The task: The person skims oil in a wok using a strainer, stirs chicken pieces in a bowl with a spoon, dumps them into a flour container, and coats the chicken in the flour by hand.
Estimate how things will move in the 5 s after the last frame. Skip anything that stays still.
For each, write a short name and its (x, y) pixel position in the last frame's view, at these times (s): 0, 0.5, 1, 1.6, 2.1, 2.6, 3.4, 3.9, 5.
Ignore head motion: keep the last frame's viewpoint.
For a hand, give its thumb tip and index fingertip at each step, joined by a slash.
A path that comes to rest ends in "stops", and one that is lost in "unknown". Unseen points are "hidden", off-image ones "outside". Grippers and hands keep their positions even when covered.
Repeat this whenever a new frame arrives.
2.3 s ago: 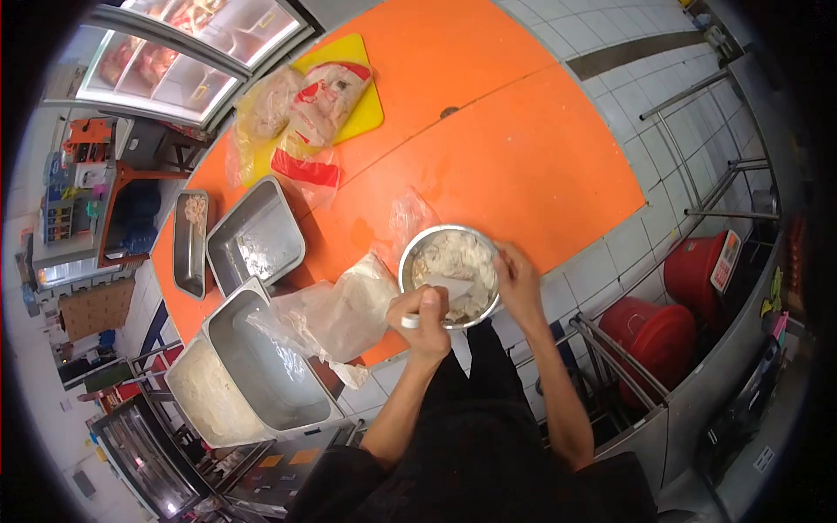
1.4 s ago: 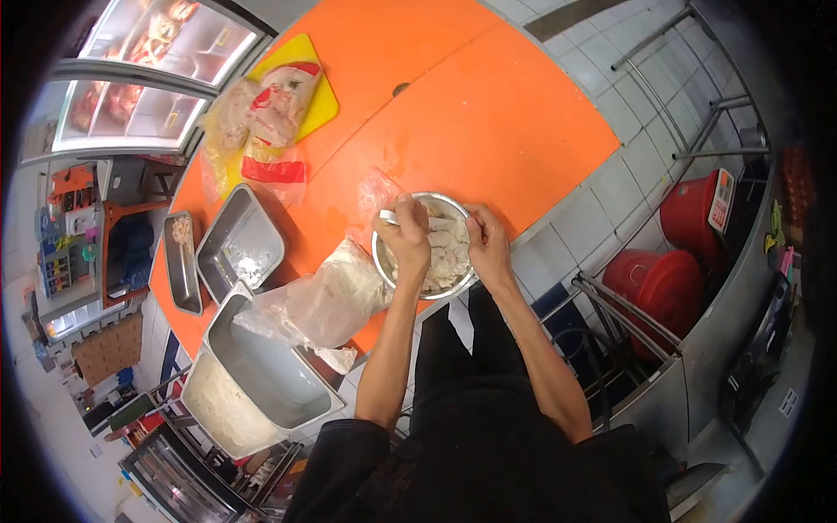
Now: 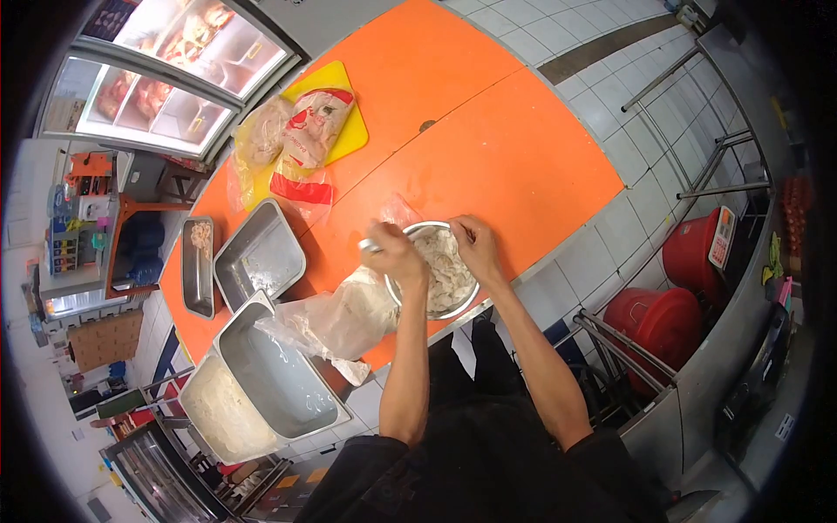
white plastic spoon: (390, 251) (410, 295) (412, 275) (396, 269) (416, 308) (403, 298) (411, 298) (390, 285) (417, 289)
left hand: (371, 219)/(390, 243) (390, 269)/(401, 302) (397, 250)/(411, 275) (372, 228)/(390, 246) (396, 290)/(405, 318) (363, 288)/(379, 313) (393, 281)/(404, 307) (353, 272)/(368, 303) (391, 270)/(408, 290)
right hand: (455, 225)/(452, 226) (460, 228)/(456, 233) (480, 253)/(475, 255) (448, 214)/(450, 219) (454, 228)/(452, 235) (477, 265)/(474, 271) (452, 225)/(449, 229) (466, 231)/(468, 230) (477, 278)/(476, 283)

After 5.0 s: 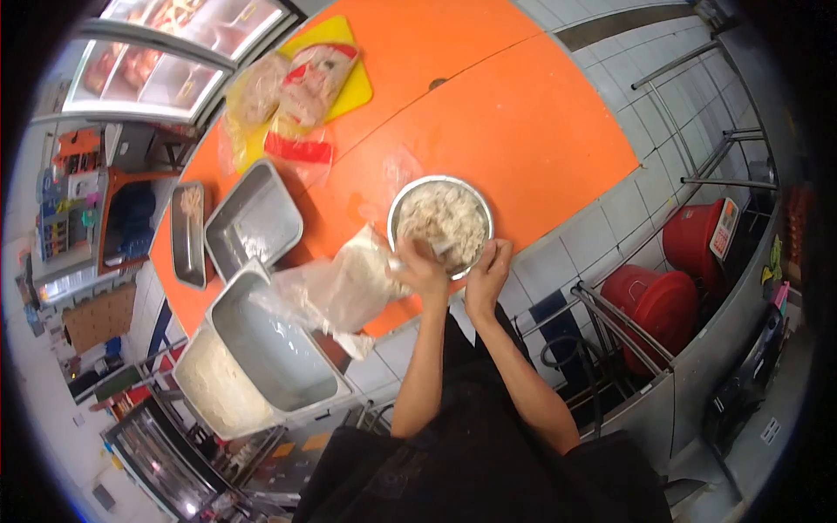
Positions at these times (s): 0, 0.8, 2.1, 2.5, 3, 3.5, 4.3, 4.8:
round steel bowl of chicken pieces: (441, 228) (439, 227) (457, 252) (444, 371) (381, 398) (383, 397) (398, 386) (399, 383)
white plastic spoon: (420, 255) (402, 182) (430, 357) stops
deep square steel pan of water: (276, 341) (276, 341) (276, 341) (276, 341) (298, 315) (292, 328) (297, 332) (298, 336)
left hand: (400, 237)/(416, 259) (410, 147)/(418, 170) (422, 387)/(399, 366) (239, 394)/(233, 389) (219, 314)/(210, 303) (209, 326)/(202, 319) (209, 330)/(205, 320) (207, 334)/(203, 326)
right hand: (490, 248)/(487, 253) (478, 191)/(478, 196) (491, 252)/(491, 235) (472, 372)/(473, 359) (402, 398)/(400, 391) (405, 396)/(403, 390) (419, 381)/(414, 372) (419, 379)/(414, 368)

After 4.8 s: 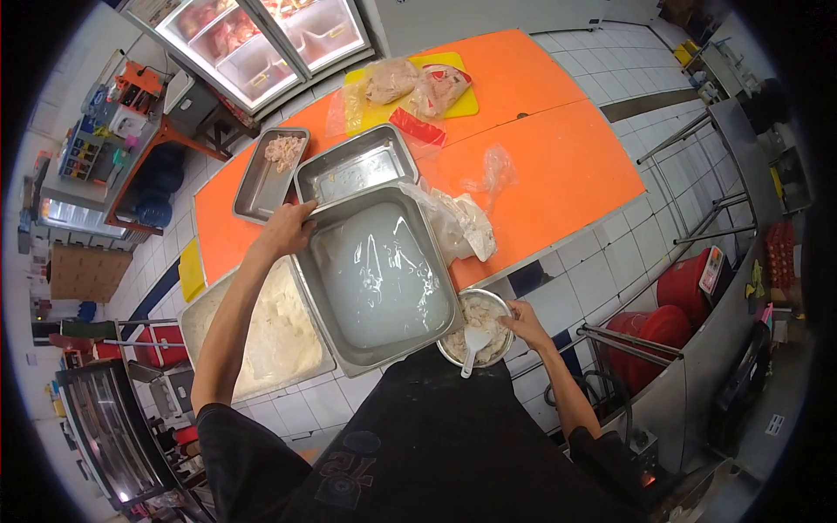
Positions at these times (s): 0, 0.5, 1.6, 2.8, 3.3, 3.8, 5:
round steel bowl of chicken pieces: (476, 328) (478, 327) (481, 327) hidden hidden (526, 219) (537, 210)
white plastic spoon: (473, 346) (473, 346) (473, 346) hidden hidden hidden (487, 289)
deep square steel pan of water: (377, 277) (378, 278) (380, 280) (388, 249) (349, 271) (361, 267) (361, 267)
left hand: (310, 224)/(310, 215) (312, 224)/(311, 214) (317, 228)/(317, 216) (311, 228)/(307, 221) (343, 279)/(334, 264) (577, 300)/(569, 272) (566, 183)/(561, 206)
right hand: (498, 320)/(492, 312) (501, 317)/(495, 311) (502, 315)/(496, 310) (470, 295)/(466, 278) (364, 262)/(361, 246) (507, 193)/(499, 185) (563, 197)/(568, 211)

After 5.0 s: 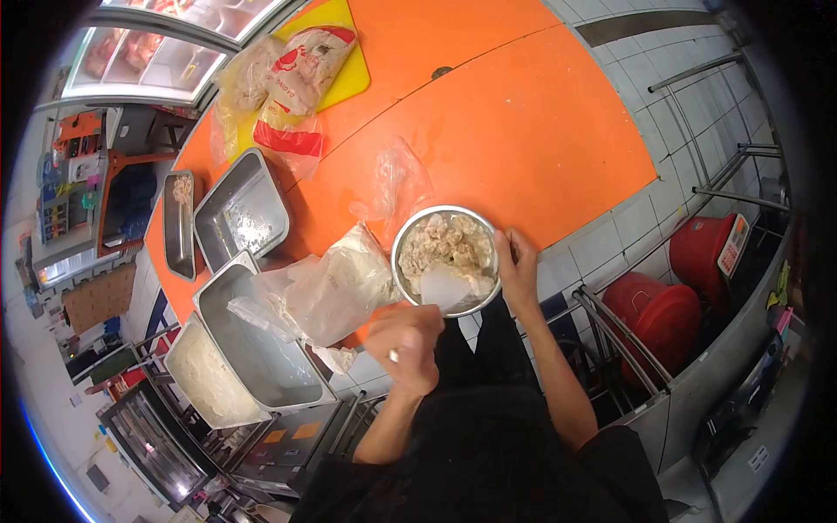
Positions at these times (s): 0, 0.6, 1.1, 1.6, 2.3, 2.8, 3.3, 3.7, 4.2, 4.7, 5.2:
round steel bowl of chicken pieces: (447, 260) (446, 261) (449, 250) (447, 244) (446, 246) (448, 245) (458, 244) stops
white plastic spoon: (426, 309) (420, 244) (428, 284) (439, 253) (404, 229) (428, 278) (437, 276) (414, 209) (450, 267) (448, 271) (452, 210)
left hand: (413, 331)/(419, 350) (411, 204)/(426, 236) (415, 291)/(431, 324) (411, 246)/(428, 279) (373, 194)/(396, 227) (413, 255)/(429, 300) (406, 264)/(427, 303) (395, 172)/(419, 204) (441, 257)/(450, 299) (443, 260)/(455, 297) (484, 172)/(482, 216)
right hand: (494, 232)/(505, 251) (478, 213)/(476, 220) (482, 199)/(479, 206) (507, 235)/(502, 239) (467, 188)/(463, 190) (475, 190)/(470, 192) (525, 223)/(516, 223) (483, 185)/(480, 195) (484, 186)/(479, 192) (502, 189)/(492, 196) (513, 222)/(503, 213)

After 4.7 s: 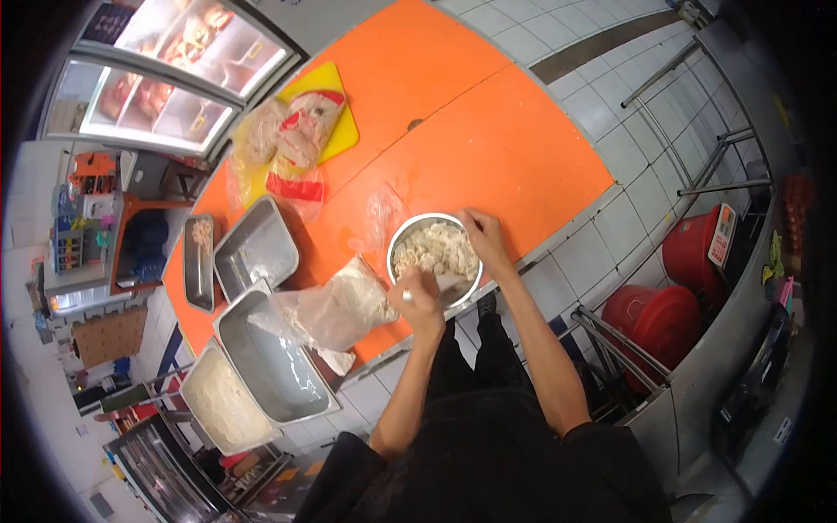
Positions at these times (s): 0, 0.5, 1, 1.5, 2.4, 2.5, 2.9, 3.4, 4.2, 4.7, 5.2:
white plastic spoon: (430, 288) (436, 233) (438, 246) (434, 285) (390, 248) (398, 253) (434, 298) (401, 300) (417, 261) (435, 285) (386, 279)
left hand: (413, 266)/(426, 295) (434, 196)/(438, 230) (446, 219)/(441, 257) (420, 268)/(430, 293) (363, 224)/(377, 245) (371, 233)/(385, 257) (426, 289)/(439, 313) (363, 289)/(381, 318) (396, 236)/(404, 266) (429, 275)/(441, 298) (348, 263)/(373, 291)
right hand: (464, 213)/(458, 220) (478, 239)/(469, 233) (465, 220)/(459, 219) (482, 231)/(476, 230) (445, 215)/(447, 220) (447, 216)/(450, 221) (460, 219)/(461, 224) (484, 250)/(486, 257) (449, 211)/(447, 219) (475, 225)/(473, 234) (468, 213)/(468, 218)

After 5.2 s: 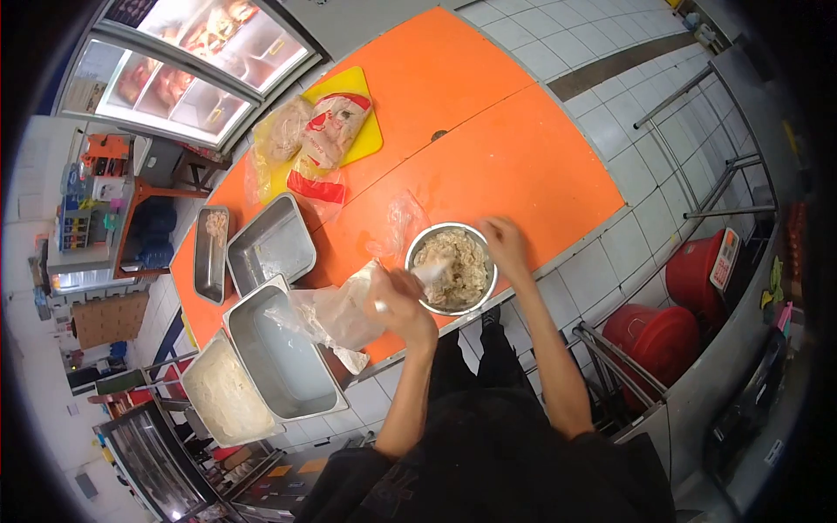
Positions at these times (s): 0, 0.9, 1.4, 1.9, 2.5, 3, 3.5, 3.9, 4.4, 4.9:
white plastic spoon: (413, 284) (455, 301) (430, 291) (429, 244) (456, 303) (428, 294) (412, 239) (433, 301) (425, 280) (385, 276)
left hand: (378, 266)/(399, 294) (447, 293)/(456, 317) (397, 272)/(417, 296) (398, 223)/(415, 241) (440, 291)/(451, 319) (404, 273)/(417, 301) (400, 211)/(410, 230) (414, 281)/(425, 313) (409, 263)/(422, 287) (359, 258)/(375, 281)
right hand: (488, 226)/(486, 231) (462, 223)/(458, 225) (501, 261)/(498, 261) (459, 222)/(457, 224) (465, 224)/(464, 226) (489, 254)/(490, 256) (462, 226)/(461, 232) (464, 228)/(462, 235) (482, 246)/(481, 253) (471, 244)/(472, 245)

